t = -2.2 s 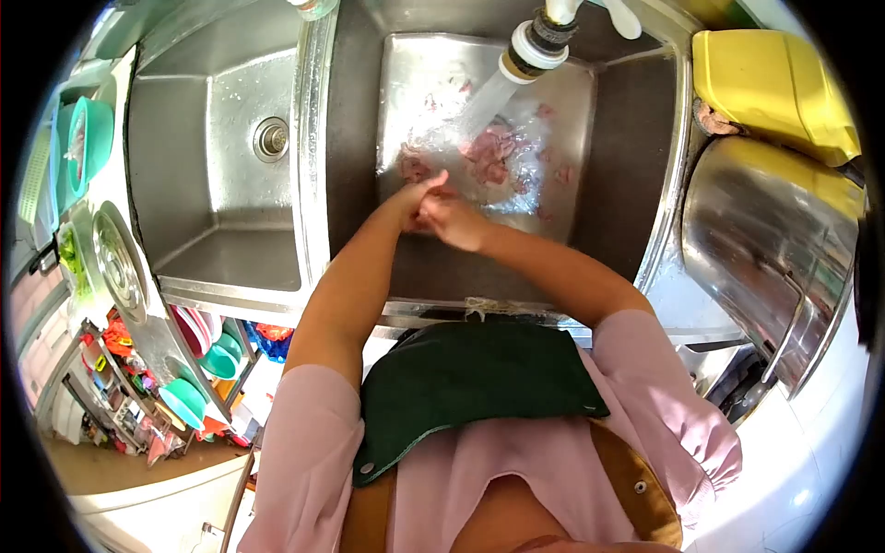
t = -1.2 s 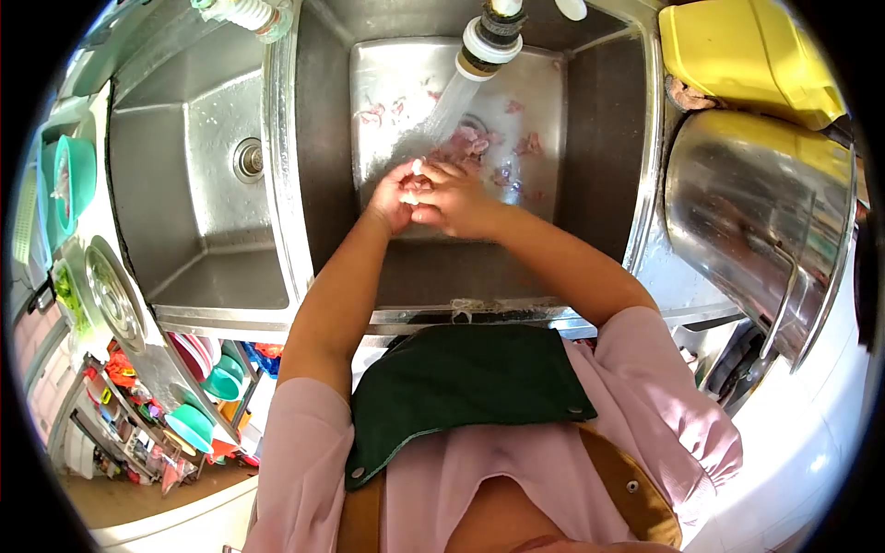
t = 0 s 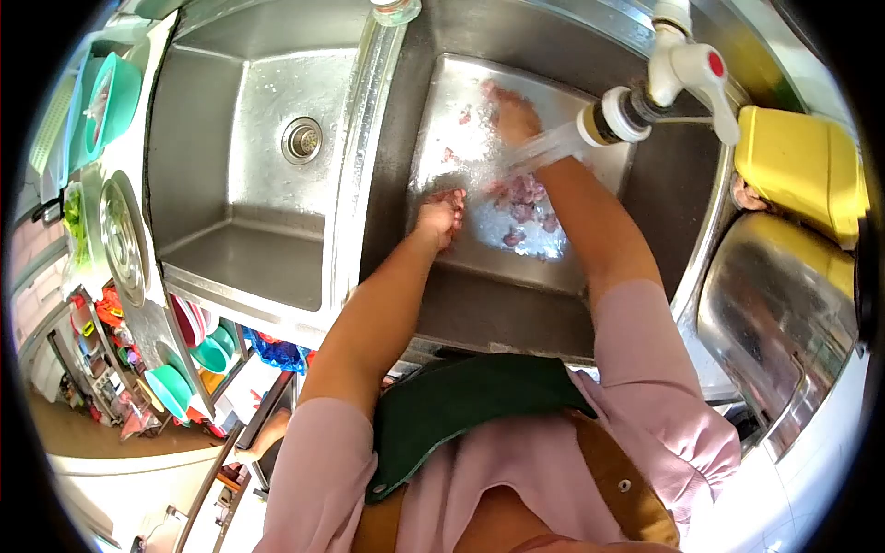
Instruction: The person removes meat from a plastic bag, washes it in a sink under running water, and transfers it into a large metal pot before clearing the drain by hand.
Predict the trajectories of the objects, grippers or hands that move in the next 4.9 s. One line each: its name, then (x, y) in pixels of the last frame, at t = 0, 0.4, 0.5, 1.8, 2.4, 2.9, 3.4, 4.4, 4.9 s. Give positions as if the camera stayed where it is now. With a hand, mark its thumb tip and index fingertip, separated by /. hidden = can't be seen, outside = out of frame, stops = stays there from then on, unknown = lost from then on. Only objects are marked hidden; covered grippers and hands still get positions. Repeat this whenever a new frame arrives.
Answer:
scraps of raw meat and white fat: (454, 210) (464, 193) (468, 198) (412, 339) (365, 321) (384, 325) (344, 304) hidden hidden
left hand: (459, 190)/(462, 192) (453, 172)/(474, 175) (456, 173)/(477, 177) (406, 339)/(409, 342) (348, 285)/(371, 277) (397, 323)/(399, 306) (342, 331)/(351, 316) (229, 368)/(229, 367) (184, 347)/(184, 341)
right hand: (495, 108)/(493, 95) (484, 148)/(479, 146) (487, 157)/(480, 149) (448, 332)/(442, 326) (365, 355)/(366, 338) (400, 341)/(414, 331) (491, 270)/(485, 276) (833, 387)/(845, 366) (835, 422)/(844, 401)

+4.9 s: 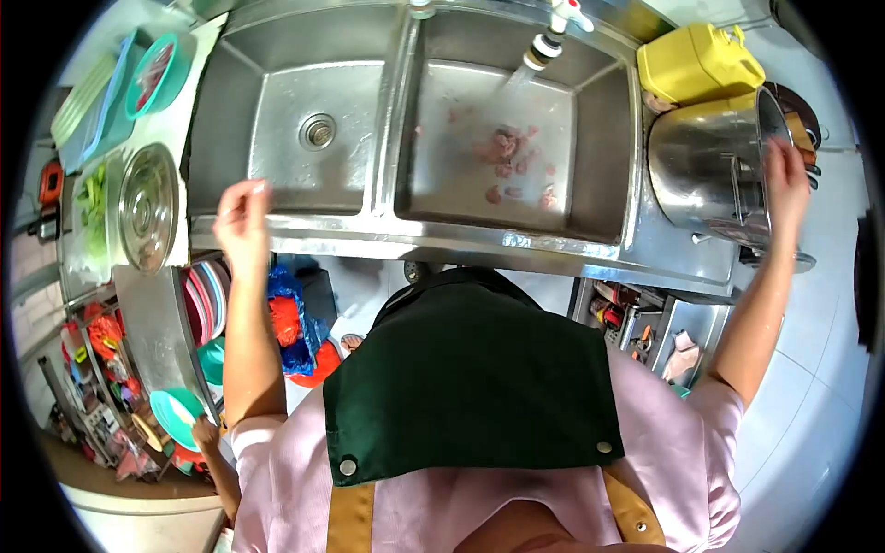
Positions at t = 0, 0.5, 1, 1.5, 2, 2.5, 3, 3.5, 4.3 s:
handful of raw pink meat pieces: (505, 144) (505, 144) (505, 144) (505, 144) (505, 144) (501, 153) (488, 157) (553, 169) (590, 179)
left hand: (260, 187)/(260, 184) (493, 178)/(492, 175) (495, 160)/(492, 159) (481, 163)/(482, 164) (489, 158)/(502, 170) (467, 167)/(466, 154) (416, 231)/(402, 241) (388, 382)/(379, 391) (342, 391)/(342, 390)
right hand: (771, 147)/(770, 139) (542, 190)/(540, 187) (491, 171)/(491, 174) (518, 182)/(517, 192) (500, 175)/(494, 165) (469, 165)/(485, 146) (478, 164)/(479, 166) (540, 162)/(538, 159) (584, 168)/(574, 160)

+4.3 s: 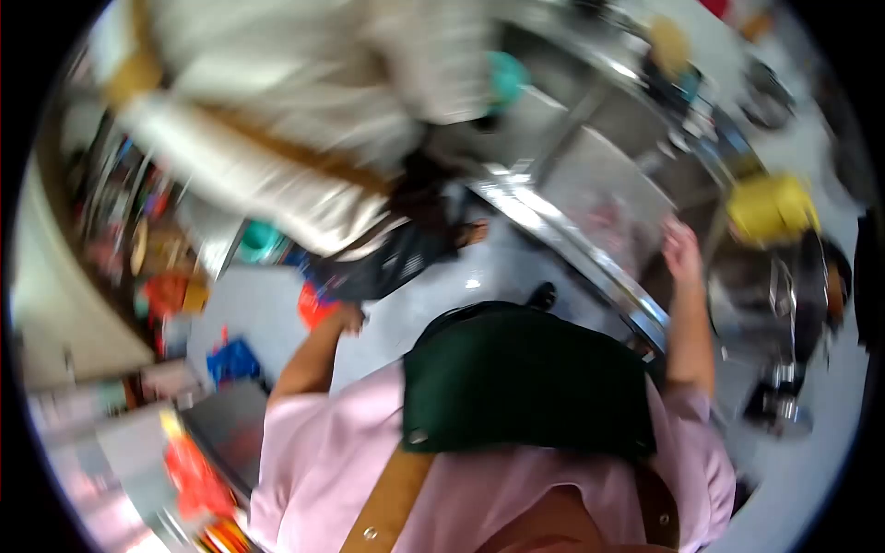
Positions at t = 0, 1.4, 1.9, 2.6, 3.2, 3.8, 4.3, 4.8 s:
handful of raw pink meat pieces: (676, 242) (654, 167) (657, 170) (678, 208) (655, 172) hidden hidden hidden
handful of raw pink meat pieces: hidden hidden hidden (647, 197) (647, 197) (647, 197) (647, 197) (599, 220)
left hand: (361, 326)/(360, 326) (648, 163)/(650, 155) (650, 160)/(652, 160) (639, 154)/(634, 161) (649, 152)/(652, 153) (651, 183)/(654, 195) (579, 211)/(574, 212) (581, 216)/(577, 208)
right hand: (676, 229)/(671, 222) (660, 154)/(653, 153) (658, 163)/(661, 163) (684, 200)/(681, 198) (659, 157)/(659, 159) (780, 216)/(780, 217) (804, 222)/(810, 218) (592, 222)/(608, 219)

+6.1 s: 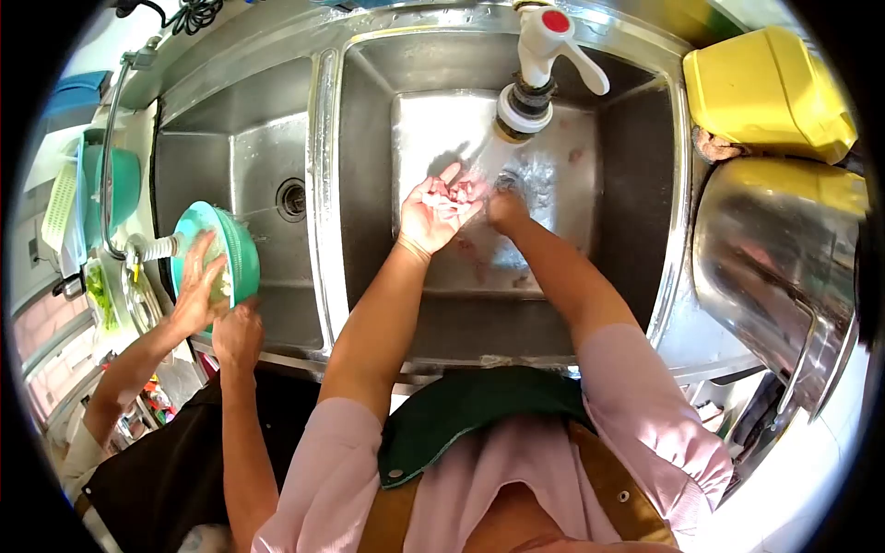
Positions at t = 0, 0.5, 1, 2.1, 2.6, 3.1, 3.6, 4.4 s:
handful of raw pink meat pieces: (451, 196) (430, 212) (485, 195) (444, 209) (575, 238) hidden (834, 366) hidden
left hand: (431, 177)/(456, 168) (422, 186)/(426, 196) (464, 170)/(488, 170) (406, 187)/(439, 180) (551, 212)/(593, 216) unknown
right hand: (487, 213)/(494, 201) (486, 215)/(489, 206) (514, 166)/(493, 166) (494, 298)/(489, 296) (594, 279)/(604, 230) unknown

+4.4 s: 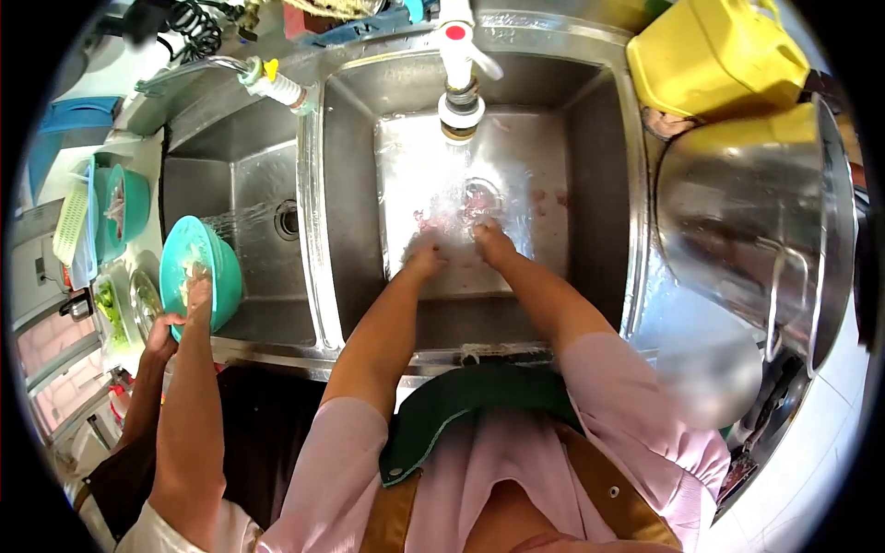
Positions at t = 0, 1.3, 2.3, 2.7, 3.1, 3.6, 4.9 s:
handful of small raw meat bits: (431, 225) (434, 229) (422, 227) (424, 229) (426, 230) (429, 232) (374, 198)
left hand: (447, 263)/(434, 250) (430, 220)/(442, 205) (422, 214)/(424, 221) (450, 286)/(442, 275) (444, 277)/(434, 288) (416, 208)/(430, 211) (363, 181)/(359, 177)
right hand: (479, 249)/(478, 235) (524, 199)/(524, 178) (470, 215)/(472, 208) (468, 213)/(473, 213) (477, 275)/(478, 272) (418, 222)/(412, 218) (392, 249)/(393, 244)

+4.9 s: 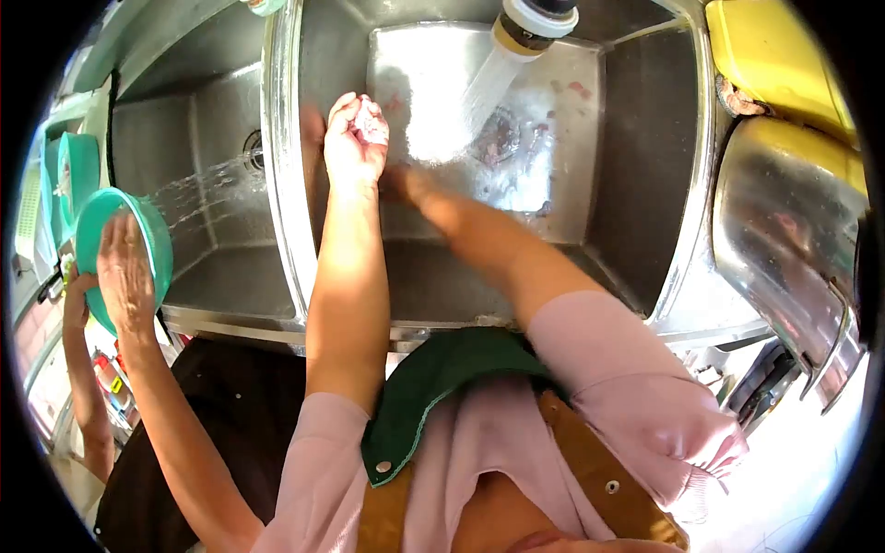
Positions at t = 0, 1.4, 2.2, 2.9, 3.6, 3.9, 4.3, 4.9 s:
handful of small raw meat bits: (368, 124) (386, 131) (427, 130) (466, 79) (494, 73) (463, 113) (417, 218) hidden
left hand: (355, 103)/(348, 97) (375, 110)/(372, 100) (408, 108)/(418, 102) (435, 57)/(449, 61) (484, 26)/(516, 28) (464, 70)/(477, 73) (411, 174)/(426, 175) unknown
right hand: (385, 184)/(386, 177) (491, 148)/(489, 132) (448, 147)/(430, 136) (489, 42)/(464, 39) (621, 37)/outside (616, 22)/outside (620, 226)/(626, 195) (682, 345)/(688, 325)

